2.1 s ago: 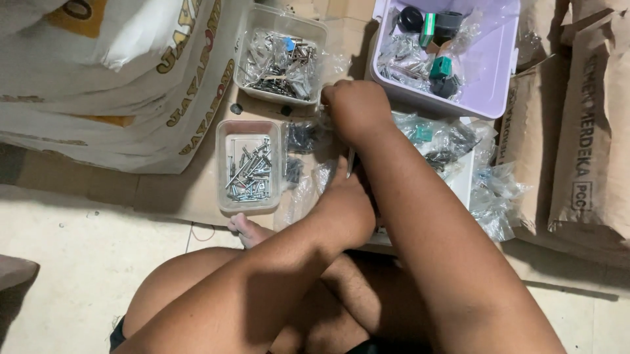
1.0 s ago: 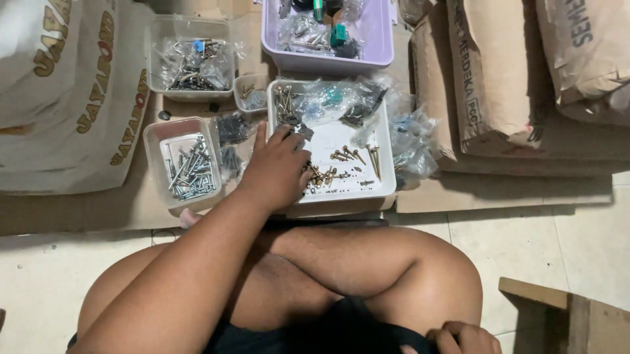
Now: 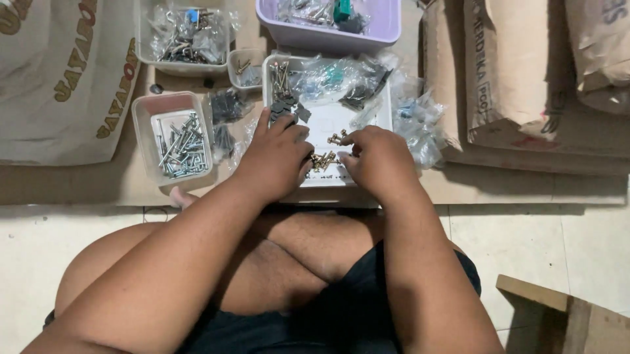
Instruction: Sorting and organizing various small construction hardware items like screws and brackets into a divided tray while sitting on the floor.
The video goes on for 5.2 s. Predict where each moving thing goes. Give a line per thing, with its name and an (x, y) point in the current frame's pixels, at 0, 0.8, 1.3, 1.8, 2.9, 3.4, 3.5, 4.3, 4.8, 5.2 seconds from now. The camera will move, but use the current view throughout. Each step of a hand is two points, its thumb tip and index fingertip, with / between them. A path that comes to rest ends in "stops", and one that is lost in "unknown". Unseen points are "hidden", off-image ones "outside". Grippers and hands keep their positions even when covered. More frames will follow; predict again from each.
brass hex-head screw: hidden (320, 147) (316, 138) (315, 139) (318, 146) (318, 148) (317, 149) (331, 137) (342, 139) hidden
left hand: (308, 164)/(306, 152) (323, 165)/(323, 142) (316, 145)/(320, 130) (316, 145)/(319, 132) (311, 142)/(310, 146) (309, 140)/(307, 150) (306, 141)/(306, 153) (305, 139)/(300, 152) (308, 159)/(305, 151) (301, 157)/(302, 149)
right hand: (348, 157)/(346, 145) (341, 152)/(334, 135) (330, 138)/(327, 133) (330, 135)/(324, 143) (329, 139)/(320, 151) (325, 151)/(324, 156) (326, 151)/(326, 155) (341, 144)/(339, 141) (352, 134)/(356, 136) (333, 158)/(329, 148)

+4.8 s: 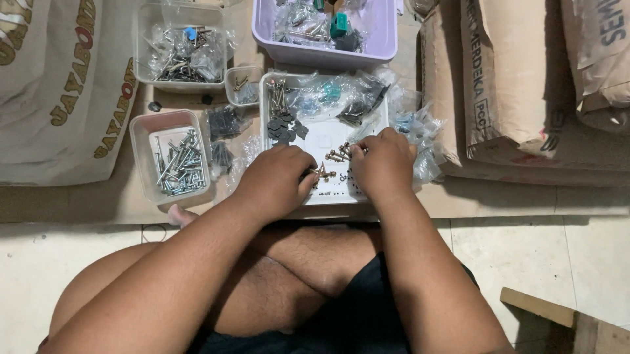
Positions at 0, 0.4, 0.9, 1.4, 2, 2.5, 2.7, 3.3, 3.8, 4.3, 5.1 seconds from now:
brass hex-head screw: hidden hidden (313, 171) (316, 156) (325, 165) (323, 164) (322, 160) (324, 165) (320, 161) (321, 164) (333, 151)
left hand: (311, 176)/(308, 167) (304, 174)/(305, 165) (306, 176)/(306, 167) (316, 164)/(316, 150) (321, 171)/(318, 164) (314, 163)/(314, 172) (316, 167)/(317, 154) (317, 168)/(316, 164) (311, 158)/(312, 174) (309, 159)/(310, 171) (312, 159)/(312, 160)
right hand: (356, 148)/(361, 149) (337, 173)/(333, 163) (331, 179)/(329, 170) (330, 158)/(334, 154) (333, 162)/(329, 174) (331, 164)/(326, 162) (332, 163)/(329, 159) (331, 162)/(326, 169) (327, 166)/(323, 159) (331, 166)/(322, 167) (343, 160)/(340, 153)

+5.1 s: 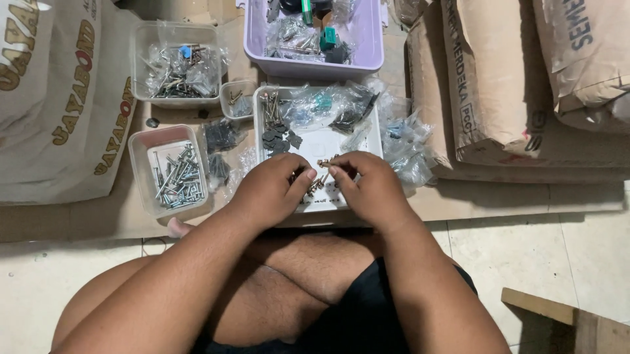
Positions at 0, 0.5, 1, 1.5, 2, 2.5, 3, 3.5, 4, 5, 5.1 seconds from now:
brass hex-head screw: (325, 163) (354, 160) hidden hidden hidden hidden hidden hidden hidden hidden hidden
left hand: (305, 172)/(306, 173) (301, 188)/(303, 179) (297, 191)/(300, 180) (299, 192)/(299, 181) (307, 190)/(311, 170) (314, 187)/(312, 175) (307, 172)/(307, 188) (301, 169)/(304, 187) (313, 183)/(313, 170) (309, 173)/(305, 179) (306, 171)/(305, 184)
right hand: (336, 171)/(332, 165) (357, 166)/(359, 163) (346, 167)/(350, 156) (332, 190)/(328, 181) (330, 185)/(329, 181) (330, 183)/(329, 193) (322, 181)/(324, 194) (317, 181)/(313, 176) (329, 178)/(323, 176) (326, 183)/(324, 187) (324, 184)/(322, 186)

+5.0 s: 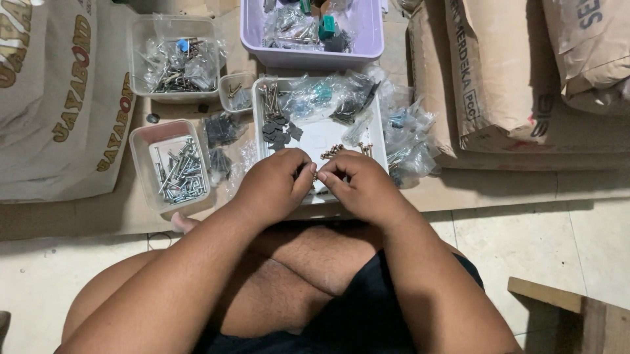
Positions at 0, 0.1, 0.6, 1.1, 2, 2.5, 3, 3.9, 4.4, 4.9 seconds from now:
brass hex-head screw: (316, 174) (315, 174) (314, 177) (323, 173) (341, 148) hidden hidden hidden hidden hidden
left hand: (307, 165)/(304, 172) (305, 163)/(305, 177) (301, 173)/(305, 185) (314, 180)/(316, 176) (308, 181)/(306, 175) (311, 177)/(309, 171) (308, 180)/(308, 170) (305, 182)/(307, 168) (310, 201)/(306, 184) (337, 219)/(327, 186)
right hand: (326, 175)/(324, 179) (323, 176)/(321, 178) (323, 182)/(320, 177) (333, 179)/(329, 172) (345, 158)/(351, 150) outside unknown

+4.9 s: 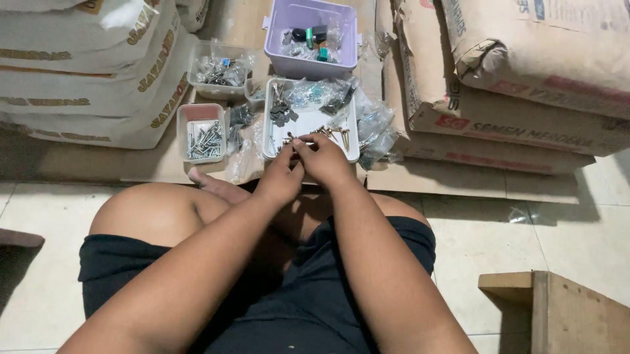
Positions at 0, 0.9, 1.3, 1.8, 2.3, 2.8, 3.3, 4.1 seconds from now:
left hand: (304, 164)/(299, 148) (330, 197)/(317, 171) (317, 216)/(281, 208) (294, 228)/(260, 221) (299, 188)/(290, 186) (260, 136)/(256, 121) (260, 138)/(264, 129) (291, 147)/(292, 140)
right hand: (298, 143)/(302, 139) (333, 143)/(327, 144) (344, 157)/(361, 149) (342, 141)/(350, 127) (322, 149)/(321, 139) (323, 150)/(323, 138) (322, 158)/(325, 147) (312, 152)/(311, 147)

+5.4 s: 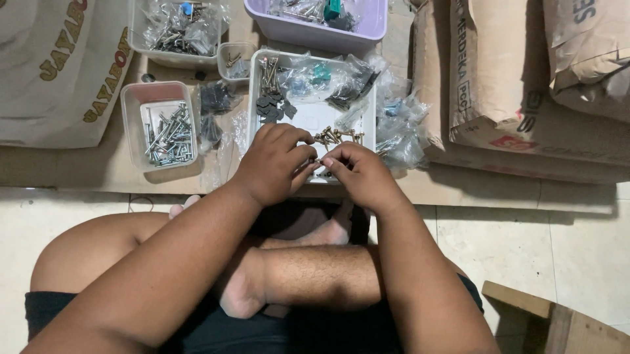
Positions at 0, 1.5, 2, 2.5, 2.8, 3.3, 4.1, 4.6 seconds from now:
brass hex-head screw: (316, 161) hidden (481, 208) (480, 220) (480, 222) (498, 224) (397, 207) (343, 187)
left hand: (313, 164)/(311, 155) (386, 221)/(391, 199) (488, 230)/(483, 227) (501, 226)/(490, 228) (502, 230)/(488, 229) (511, 235)/(505, 222) (386, 212)/(391, 202) (332, 188)/(332, 184)
right hand: (329, 161)/(325, 163) (507, 202)/(501, 199) (480, 226)/(488, 222) (477, 223)/(480, 221) (476, 225)/(478, 219) (507, 233)/(503, 228) (411, 215)/(405, 198) (354, 186)/(350, 181)

